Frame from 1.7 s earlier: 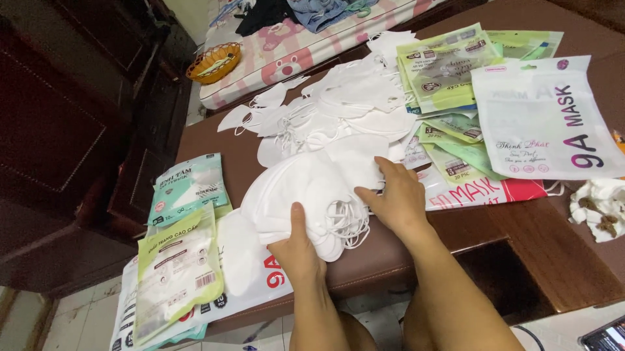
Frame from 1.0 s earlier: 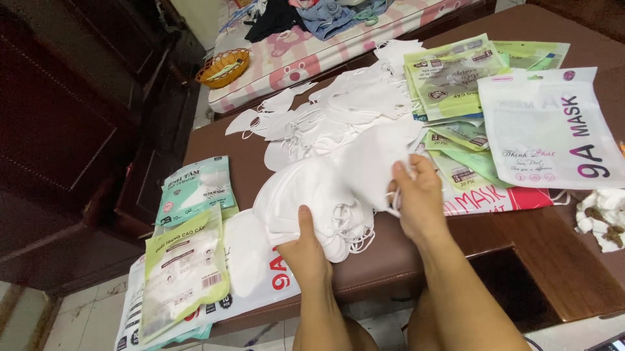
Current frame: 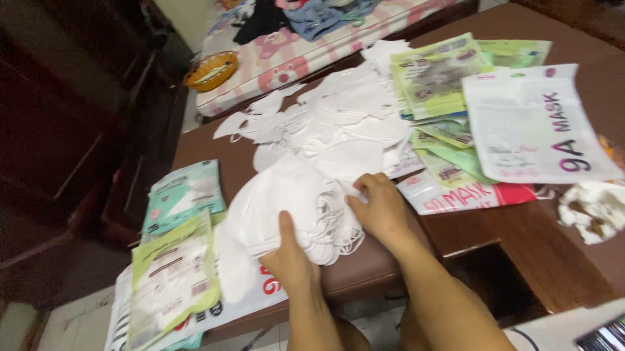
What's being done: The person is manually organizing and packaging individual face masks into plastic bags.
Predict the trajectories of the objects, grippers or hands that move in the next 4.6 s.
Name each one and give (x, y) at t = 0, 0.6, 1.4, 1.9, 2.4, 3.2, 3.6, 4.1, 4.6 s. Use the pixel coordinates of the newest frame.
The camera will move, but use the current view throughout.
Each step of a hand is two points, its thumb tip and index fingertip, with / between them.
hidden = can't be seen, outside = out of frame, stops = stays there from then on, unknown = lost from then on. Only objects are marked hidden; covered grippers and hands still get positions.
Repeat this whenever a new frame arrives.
stack of white face masks: (283, 212) (306, 196) (295, 199) (308, 205) (288, 206) (291, 204) (286, 202) (306, 209) (303, 203)
white face mask: (278, 205) (303, 191) (292, 194) hidden hidden hidden hidden hidden hidden
white face mask: hidden (353, 164) (367, 157) (310, 187) (280, 201) (283, 198) (280, 196) hidden hidden
white face mask: hidden hidden hidden hidden (360, 166) (347, 161) (351, 146) (307, 198) (297, 198)
white face mask: hidden hidden hidden hidden hidden hidden hidden (368, 154) (353, 160)
left hand: (284, 214)/(265, 211) (298, 215)/(261, 205) (294, 219)/(290, 206) (290, 208)/(301, 208) (271, 218)/(280, 231) (275, 217)/(280, 220) (278, 214)/(276, 208) (302, 209)/(301, 205) (297, 210)/(292, 196)
right hand: (351, 200)/(357, 190) (360, 188)/(368, 159) (368, 176)/(382, 147) (348, 184)/(343, 176) (382, 175)/(381, 163) (342, 195)/(355, 161) (381, 158)/(386, 139) (348, 189)/(348, 166) (353, 189)/(358, 165)

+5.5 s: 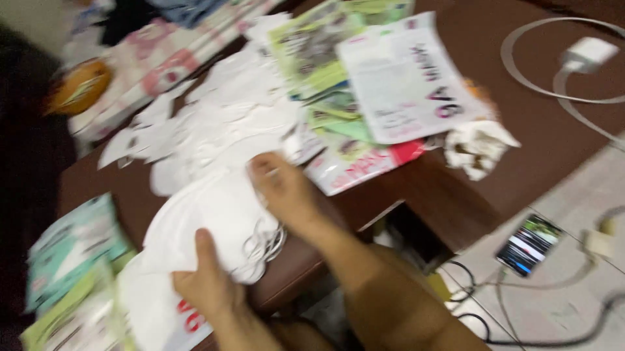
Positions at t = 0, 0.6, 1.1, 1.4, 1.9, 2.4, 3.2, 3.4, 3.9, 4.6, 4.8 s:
stack of white face masks: (213, 232) (162, 248) (181, 233) (208, 231) (165, 257) (174, 250) (212, 236) (203, 234) (200, 233) (173, 236) (175, 237)
white face mask: (210, 219) (153, 245) (174, 229) hidden hidden hidden hidden hidden hidden hidden hidden
white face mask: hidden (247, 175) (249, 166) (211, 216) (148, 254) (156, 247) hidden hidden hidden hidden hidden
white face mask: hidden hidden hidden hidden (237, 193) (250, 183) (241, 207) (224, 220) (213, 220) (173, 235) (175, 235)
left hand: (198, 238)/(190, 233) (152, 268)/(162, 273) (172, 253)/(182, 242) (193, 233)/(203, 224) (146, 277)/(156, 240) (151, 273)/(156, 250) (218, 230)/(168, 237) (202, 236)/(207, 242) (206, 238)/(193, 232) (176, 263)/(158, 243) (174, 262)/(158, 247)
right hand: (260, 171)/(256, 166) (254, 213)/(249, 183) (282, 151)/(285, 141) (254, 177)/(258, 167) (249, 195)/(254, 172) (258, 202)/(260, 174) (279, 157)/(277, 145) (259, 172)/(258, 165) (248, 176)/(247, 168) (253, 223)/(245, 201) (247, 213)/(252, 166)

